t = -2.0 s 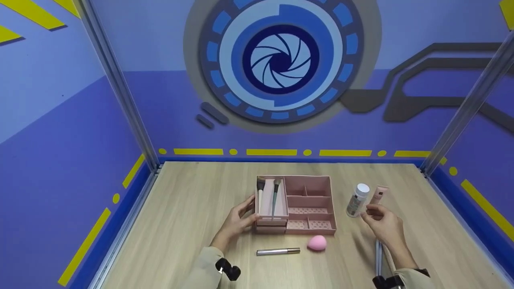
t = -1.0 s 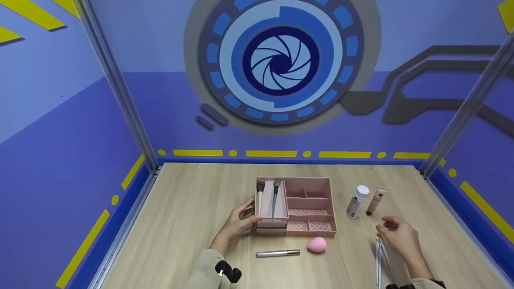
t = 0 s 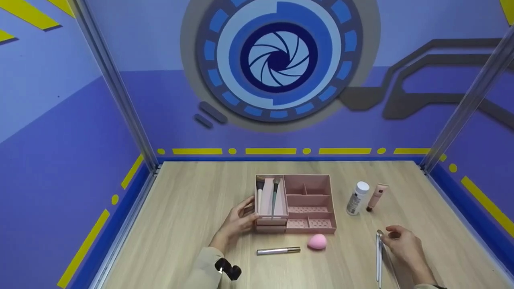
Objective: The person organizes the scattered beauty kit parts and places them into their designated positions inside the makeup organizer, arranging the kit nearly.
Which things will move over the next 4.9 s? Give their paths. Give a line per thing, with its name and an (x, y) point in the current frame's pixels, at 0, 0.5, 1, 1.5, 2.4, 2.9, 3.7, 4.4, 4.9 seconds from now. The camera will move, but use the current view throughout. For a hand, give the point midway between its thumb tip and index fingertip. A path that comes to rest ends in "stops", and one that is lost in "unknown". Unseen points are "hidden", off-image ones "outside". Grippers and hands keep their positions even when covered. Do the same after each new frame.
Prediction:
thin pale pink makeup brush: (387, 256) (387, 256) (390, 257) (391, 257) (383, 243) (372, 235) (349, 220) (325, 204) (307, 198)
right hand: (386, 235) (386, 241) (388, 247) (388, 246) (380, 232) (369, 223) (346, 206) (323, 191) (306, 185)

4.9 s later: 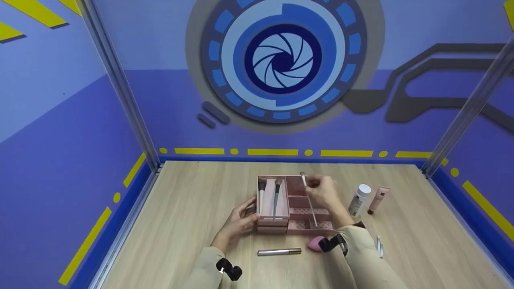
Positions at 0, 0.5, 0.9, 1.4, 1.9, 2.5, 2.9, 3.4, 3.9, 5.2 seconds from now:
thin pale pink makeup brush: (309, 199) (299, 198) (289, 198) (283, 201) stops
right hand: (308, 187) (298, 186) (289, 187) (288, 189) (292, 189) (297, 191) (303, 192) (311, 194) (320, 196) (350, 210)

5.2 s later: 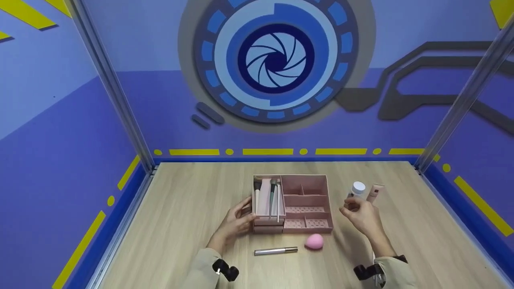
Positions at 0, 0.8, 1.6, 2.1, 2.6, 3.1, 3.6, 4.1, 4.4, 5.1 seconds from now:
right hand: (345, 207) (359, 215) (370, 224) (377, 228) (380, 233) (379, 236) (378, 240) (376, 241) (377, 241) (375, 232)

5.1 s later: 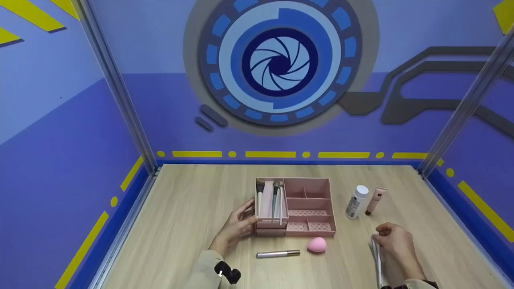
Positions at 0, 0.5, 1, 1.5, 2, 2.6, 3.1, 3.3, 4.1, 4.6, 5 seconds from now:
slim pale blue makeup brush: (378, 260) (364, 243) (346, 228) (329, 215) (313, 205) (295, 199) (284, 199) stops
right hand: (378, 236) (361, 222) (344, 206) (327, 194) (311, 185) (293, 178) (284, 179) stops

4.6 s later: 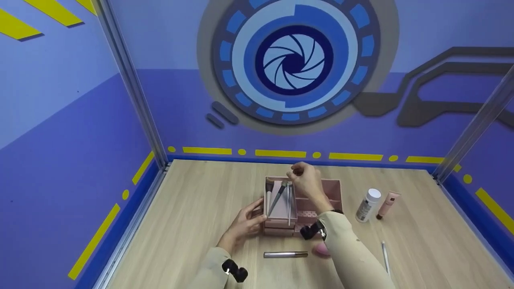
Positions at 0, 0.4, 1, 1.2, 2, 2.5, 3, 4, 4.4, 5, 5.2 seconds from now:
right hand: (292, 174) (294, 175) (300, 178) (302, 179) (318, 187) (328, 196) (340, 203) (362, 215) (366, 219) (374, 228) (377, 231)

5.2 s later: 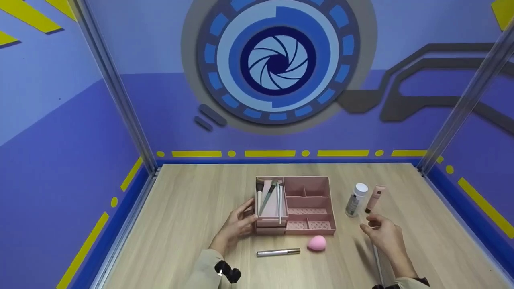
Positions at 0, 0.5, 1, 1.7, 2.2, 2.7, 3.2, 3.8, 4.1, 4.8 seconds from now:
slim white makeup brush: (377, 260) (377, 260) (377, 260) (377, 261) (376, 261) (372, 261) (361, 250) (349, 239) (340, 230) (326, 218)
right hand: (366, 224) (373, 233) (374, 238) (373, 240) (375, 245) (372, 243) (359, 233) (347, 223) (339, 215) (325, 202)

